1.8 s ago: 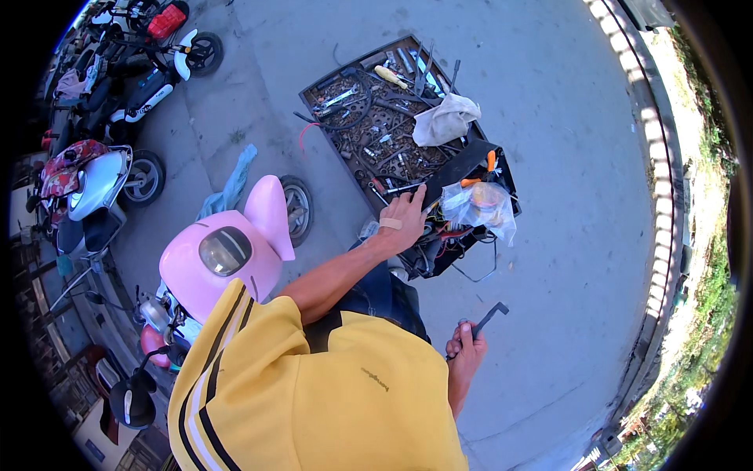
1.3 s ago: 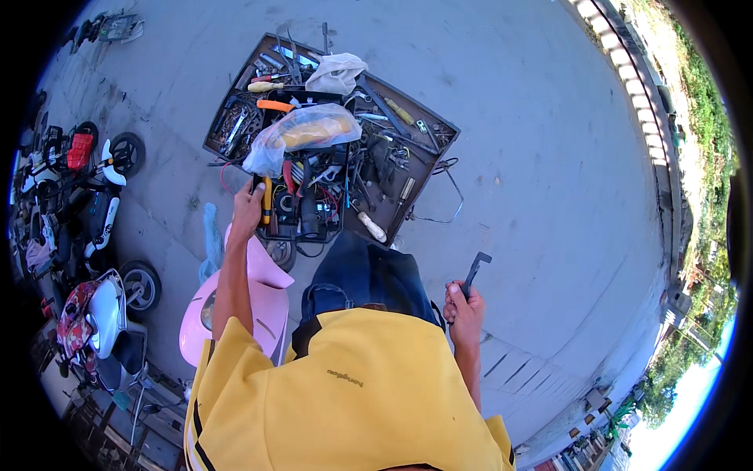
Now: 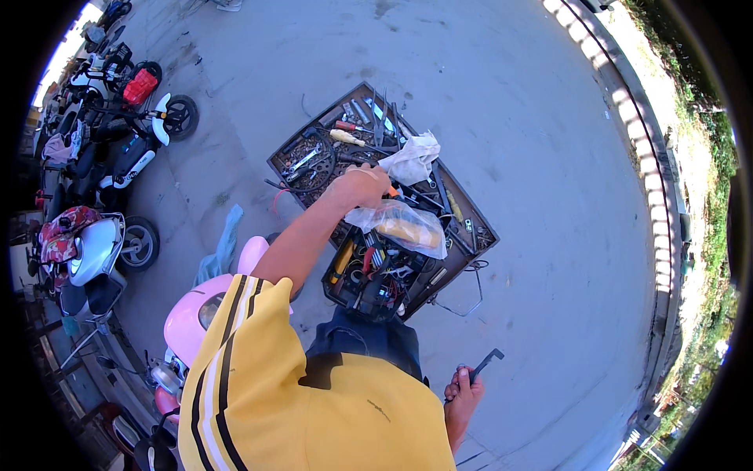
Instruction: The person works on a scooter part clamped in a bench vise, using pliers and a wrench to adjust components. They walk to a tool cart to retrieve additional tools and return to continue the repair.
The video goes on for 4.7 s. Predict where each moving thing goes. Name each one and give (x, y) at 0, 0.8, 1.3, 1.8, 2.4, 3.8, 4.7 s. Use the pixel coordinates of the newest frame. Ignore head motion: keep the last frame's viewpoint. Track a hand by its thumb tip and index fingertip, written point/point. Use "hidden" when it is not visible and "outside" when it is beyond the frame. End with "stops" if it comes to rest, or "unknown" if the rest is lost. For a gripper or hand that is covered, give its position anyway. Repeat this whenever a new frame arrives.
black hooked metal lever: (480, 367) (475, 355) (482, 343) (491, 344) (515, 332) (509, 328) (527, 335)
clear plastic bag with yellow device: (402, 228) (402, 228) (402, 228) (414, 209) (407, 250) (367, 214) (407, 249)
white cloth rag: (412, 159) (366, 153) (351, 163) (353, 174) stops
left hand: (374, 205)/(383, 194) (332, 213)/(332, 204) (348, 216)/(345, 189) (380, 190)/(380, 184) (375, 279)/(378, 271) (334, 242)/(311, 225) (381, 251)/(369, 245)
right hand: (464, 369)/(461, 370) (458, 360)/(455, 362) (464, 350)/(461, 351) (475, 352)/(473, 353) (502, 345)/(500, 344) (496, 341)/(493, 342) (517, 339)/(514, 341)

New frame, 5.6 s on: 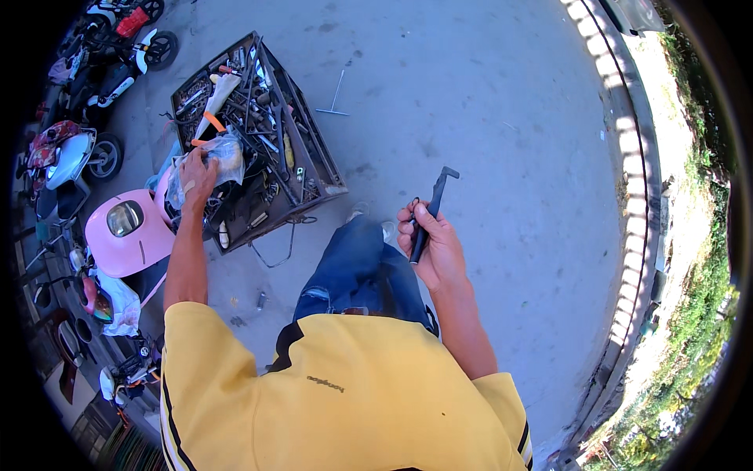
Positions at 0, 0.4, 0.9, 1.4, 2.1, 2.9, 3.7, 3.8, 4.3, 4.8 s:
black hooked metal lever: (434, 204) (449, 129) (415, 33) outside outside outside outside outside outside outside
clear plastic bag with yellow device: (214, 162) (216, 168) (216, 175) (189, 178) (202, 175) (202, 175) (202, 175) (202, 175) (202, 175) (204, 169)
silver socket wrench: (192, 96) (192, 96) (192, 96) (192, 96) (193, 103) (195, 110) (289, 109) (300, 137) hidden hidden
left hand: (213, 159)/(204, 151) (214, 162)/(204, 153) (219, 158)/(213, 160) (216, 134)/(213, 136) (211, 112)/(209, 103) (213, 112)/(211, 113) (286, 142)/(281, 140) (284, 169)/(282, 166) (238, 194)/(256, 198) (233, 184)/(259, 195)
right hand: (423, 206)/(414, 207) (440, 128)/(432, 128) (409, 37)/(406, 43) outside outside outside outside outside outside outside

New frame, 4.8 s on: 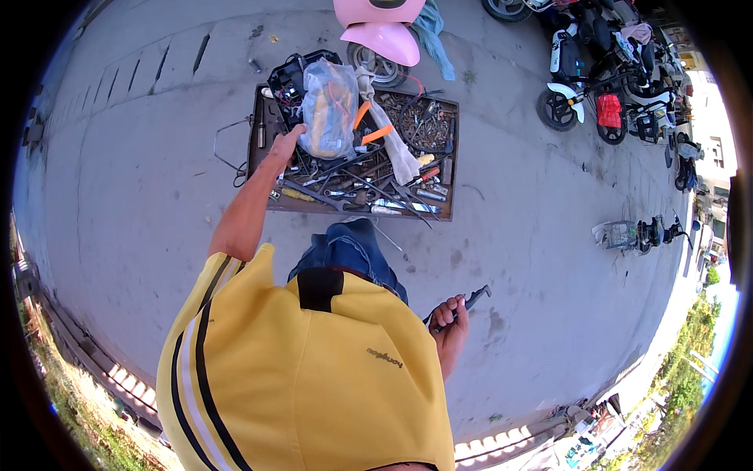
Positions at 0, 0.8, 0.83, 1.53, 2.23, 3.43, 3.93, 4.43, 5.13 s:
black hooked metal lever: (468, 304) (474, 288) (475, 288) (478, 294) (479, 292) (478, 309) (477, 308) (473, 315) (470, 305)
black plastic toolbox with tools: (315, 104) (393, 131) (393, 131) (400, 133) stops
clear plastic bag with yellow device: (329, 110) (409, 149) stops
black-handled pliers: hidden hidden hidden hidden hidden hidden hidden (349, 124) (341, 149)
left hand: (305, 128)/(294, 140) (386, 163)/(351, 152) (388, 163)/(354, 152) (311, 162)/(310, 150) (333, 130)/(328, 131) (282, 159)/(280, 143) (299, 139)/(294, 132) (353, 131)/(343, 122) (342, 136)/(347, 146)

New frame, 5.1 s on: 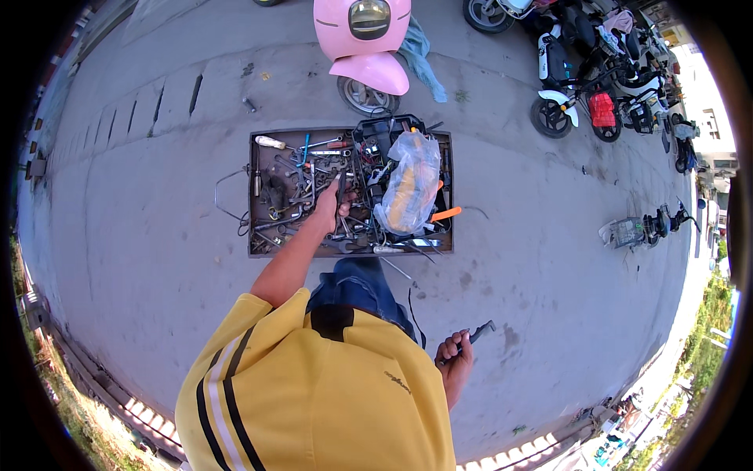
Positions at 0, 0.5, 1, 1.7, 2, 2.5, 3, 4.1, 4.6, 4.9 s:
black hooked metal lever: (475, 336) (468, 341) (461, 352) (461, 340) (439, 363) (416, 396) (415, 396) (534, 328) (586, 304) (657, 249)
black plastic toolbox with tools: (395, 174) (385, 166) (351, 172) (278, 176) (280, 166) (280, 166) (280, 166) hidden hidden hidden
clear plastic bag with yellow device: (408, 184) (397, 177) (367, 189) (292, 189) (303, 196) (303, 196) (303, 196) hidden hidden hidden
silver socket wrench: hidden hidden hidden hidden hidden hidden hidden (591, 195) (658, 204) (658, 177)
black-handled pliers: (341, 191) (346, 175) (306, 170) (237, 188) (234, 175) (347, 122) (343, 120) (593, 183) (657, 195) (659, 171)
left hand: (341, 179)/(347, 187) (359, 174)/(353, 182) (315, 179)/(312, 185) (252, 190)/(245, 199) (250, 178)/(242, 178) (347, 136)/(335, 128) (345, 133)/(336, 125) (598, 185)/(597, 182) (657, 200)/(657, 199) (659, 176)/(659, 170)
right hand: (469, 335)/(464, 336) (457, 340)/(453, 340) (454, 348)/(450, 350) (454, 336)/(449, 338) (435, 359)/(430, 359) (412, 391)/(409, 392) (408, 389)/(406, 389) (529, 324)/(530, 323) (583, 297)/(585, 296) (654, 246)/(654, 246)

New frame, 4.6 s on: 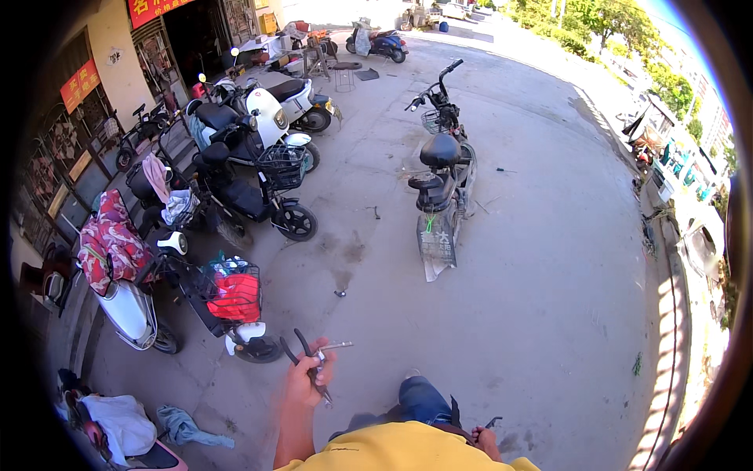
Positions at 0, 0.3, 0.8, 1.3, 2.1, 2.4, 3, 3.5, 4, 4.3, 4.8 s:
black hooked metal lever: (491, 424) (468, 241) (407, 155) (362, 90) (389, 70) (384, 55) (377, 44) (397, 45) (384, 28) stops
silver socket wrench: (332, 347) (287, 308) (296, 145) (300, 120) (339, 61) (341, 58) (345, 53) (364, 36) (358, 39) (359, 39) (349, 34)
black-handled pliers: (306, 363) (266, 322) (296, 149) (307, 124) (338, 62) (345, 61) (344, 53) (363, 36) (358, 39) (358, 39) (349, 34)
left hand: (316, 363)/(323, 343) (279, 314)/(274, 297) (300, 142)/(309, 145) (300, 117)/(307, 120) (342, 60)/(344, 63) (343, 57)/(346, 60) (344, 52)/(348, 53) (367, 36)/(368, 37) (361, 39)/(361, 40) (361, 39)/(362, 40) (351, 33)/(352, 34)
right hand: (479, 425)/(477, 426) (459, 251)/(459, 254) (398, 161)/(398, 164) (357, 93)/(356, 95) (384, 71)/(383, 72) (379, 56)/(378, 57) (374, 44)/(373, 46) (393, 45)/(393, 46) (382, 30)/(382, 30) stops

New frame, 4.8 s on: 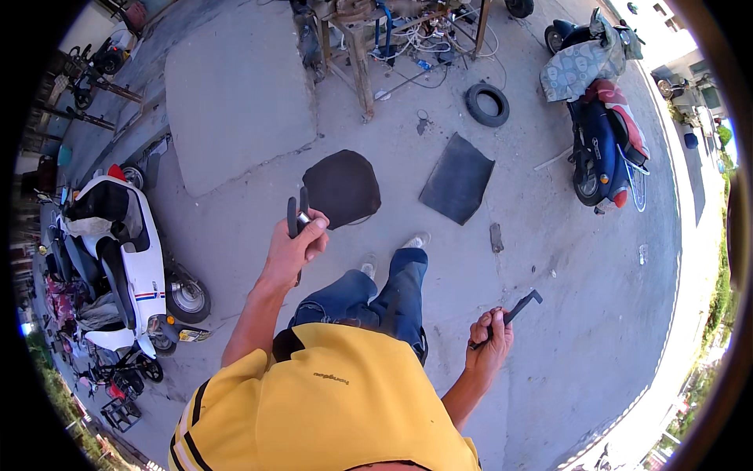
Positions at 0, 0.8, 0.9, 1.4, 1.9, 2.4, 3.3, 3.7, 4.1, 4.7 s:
black hooked metal lever: (512, 314) (567, 128) (566, 138) (570, 134) (527, 72) (424, 8) (406, 4) (398, 5) outside outside
silver socket wrench: (304, 219) (368, 138) (366, 115) (404, 81) (418, 79) (381, 35) (369, 60) (354, 69) (356, 56) (389, 7)
black-handled pliers: (298, 224) (368, 146) (365, 121) (400, 79) (421, 79) (397, 46) (369, 79) (358, 86) (360, 72) (390, 25)
left hand: (323, 222)/(324, 227) (384, 133)/(383, 141) (381, 113)/(380, 122) (423, 84)/(420, 92) (430, 82)/(421, 84) (387, 49)/(389, 43) (364, 82)/(371, 72) (355, 90)/(360, 79) (356, 76)/(361, 66) (381, 27)/(387, 20)
right hand: (502, 312)/(498, 313) (558, 131)/(554, 132) (556, 140)/(553, 141) (561, 132)/(558, 134) (519, 78)/(518, 82) (430, 13)/(431, 12) (419, 12)/(419, 10) (407, 8)/(405, 4) (409, 2)/outside (422, 0)/outside

